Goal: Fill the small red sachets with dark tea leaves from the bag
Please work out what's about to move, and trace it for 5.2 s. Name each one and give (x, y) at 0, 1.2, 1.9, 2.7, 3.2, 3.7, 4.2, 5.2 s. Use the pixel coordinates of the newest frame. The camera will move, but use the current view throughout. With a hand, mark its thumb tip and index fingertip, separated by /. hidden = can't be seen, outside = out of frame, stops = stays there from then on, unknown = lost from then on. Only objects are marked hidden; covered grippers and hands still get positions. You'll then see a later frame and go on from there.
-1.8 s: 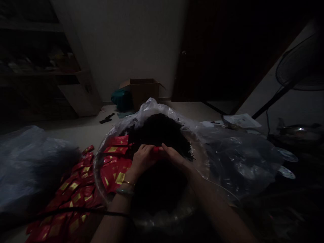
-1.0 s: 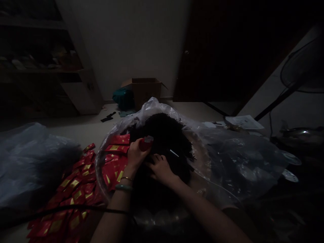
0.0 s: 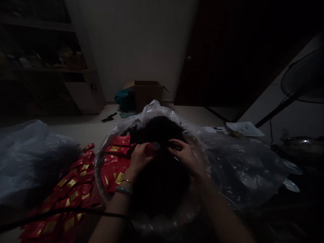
small red sachet: (152, 149) (147, 147) (148, 148) (150, 149) (158, 152) (163, 154) (158, 168) (152, 157)
left hand: (153, 154)/(151, 145) (152, 150)/(146, 142) (153, 150)/(147, 140) (156, 152)/(145, 138) (160, 160)/(160, 150) (161, 168)/(162, 160) (159, 154)/(157, 154) (160, 155)/(158, 152)
right hand: (168, 148)/(168, 142) (162, 180)/(157, 158) (165, 162)/(160, 161) (162, 154)/(160, 148) (166, 152)/(167, 154) (171, 148)/(174, 152) (162, 155)/(160, 153) (173, 161)/(175, 157)

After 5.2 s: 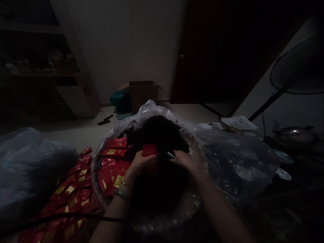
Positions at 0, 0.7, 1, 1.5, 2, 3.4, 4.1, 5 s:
small red sachet: (150, 157) (152, 160) (156, 164) (155, 164) (155, 164) (155, 168) (153, 168) (167, 156)
corded handheld heat sealer: (178, 160) (172, 149) (167, 154) (165, 153) (165, 153) (165, 152) (178, 162) (182, 164)
left hand: (157, 155)/(155, 152) (160, 160)/(158, 157) (164, 166)/(162, 165) (163, 165)/(163, 161) (163, 165)/(162, 161) (156, 154)/(155, 155) (156, 153)/(155, 153) (149, 157)/(152, 159)
right hand: (171, 160)/(173, 155) (167, 154)/(165, 143) (162, 159)/(160, 151) (161, 158)/(159, 153) (162, 157)/(160, 153) (162, 156)/(159, 152) (175, 164)/(172, 159) (168, 146)/(167, 138)

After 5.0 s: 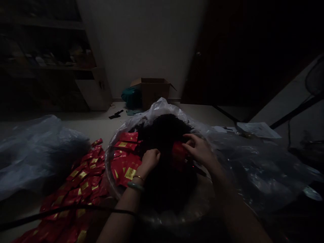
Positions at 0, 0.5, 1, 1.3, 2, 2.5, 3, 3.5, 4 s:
small red sachet: hidden hidden hidden (113, 154) (153, 161) (162, 167) (160, 169) (160, 167) (164, 163)
left hand: (159, 153)/(161, 155) (138, 152)/(135, 147) (122, 159)/(120, 152) (124, 152)/(120, 149) (154, 155)/(152, 153) (163, 153)/(159, 150) (161, 157)/(160, 153) (161, 157)/(161, 159) (163, 153)/(162, 155)
right hand: (181, 144)/(180, 136) (170, 158)/(167, 153) (172, 160)/(168, 156) (170, 159)/(167, 155) (163, 159)/(161, 145) (166, 155)/(161, 147) (163, 156)/(161, 154) (163, 162)/(163, 164) (160, 168)/(160, 162)

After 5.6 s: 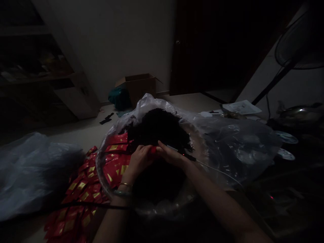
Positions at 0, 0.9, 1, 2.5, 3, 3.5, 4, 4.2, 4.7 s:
small red sachet: (153, 152) (155, 152) (155, 152) (152, 151) (144, 149) (148, 148) stops
left hand: (149, 158)/(153, 148) (149, 156)/(152, 148) (150, 155)/(152, 148) (151, 158)/(151, 148) (147, 152)/(143, 142) (148, 153)/(147, 140) (147, 153)/(143, 145) (147, 152)/(143, 146) (147, 153)/(145, 145)

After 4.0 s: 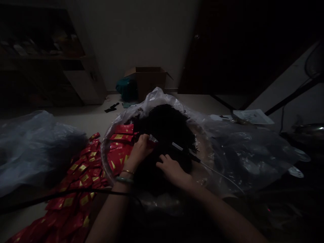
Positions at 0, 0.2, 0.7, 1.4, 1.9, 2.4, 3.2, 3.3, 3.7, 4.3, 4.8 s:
small red sachet: (151, 142) (150, 142) (152, 143) (149, 141) (151, 139) (151, 139) (152, 142) (152, 140) (153, 140) (155, 140) (158, 150)
left hand: (152, 147)/(150, 139) (152, 146)/(149, 139) (152, 146)/(151, 139) (149, 142)/(148, 133) (152, 144)/(149, 136) (152, 142)/(148, 135) (161, 149)/(158, 143) (160, 148)/(158, 145) (161, 148)/(159, 143) (161, 146)/(160, 140) (155, 139)/(156, 139)
right hand: (165, 170)/(158, 169) (166, 165)/(160, 161) (156, 137)/(155, 132) (149, 143)/(146, 128) (153, 135)/(153, 125) (152, 141)/(150, 138) (157, 140)/(153, 140) (158, 139)/(154, 137) (160, 140)/(154, 140) (165, 140)/(161, 140) (165, 143)/(161, 136)

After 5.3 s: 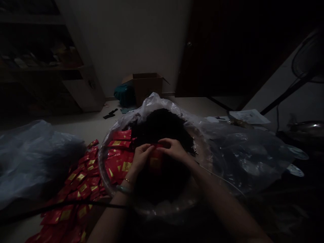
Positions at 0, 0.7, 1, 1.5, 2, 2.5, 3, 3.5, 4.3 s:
small red sachet: (156, 157) (156, 157) (150, 150) (152, 151) (156, 158) stops
corded handheld heat sealer: (185, 158) (185, 158) (182, 155) (182, 146) (168, 148) (166, 148) (166, 146) (167, 146) (172, 144)
left hand: (155, 147)/(155, 148) (163, 157)/(161, 153) (158, 151)/(156, 148) (160, 153)/(158, 149) (166, 162)/(163, 160) (166, 162)/(163, 157) (166, 162)/(163, 158) (164, 155)/(163, 154) (159, 150)/(158, 148)
right hand: (157, 148)/(157, 142) (158, 144)/(158, 145) (171, 156)/(172, 149) (173, 149)/(171, 142) (160, 156)/(156, 147) (160, 152)/(156, 147) (162, 151)/(158, 145) (161, 150)/(158, 145) (166, 146)/(164, 141)

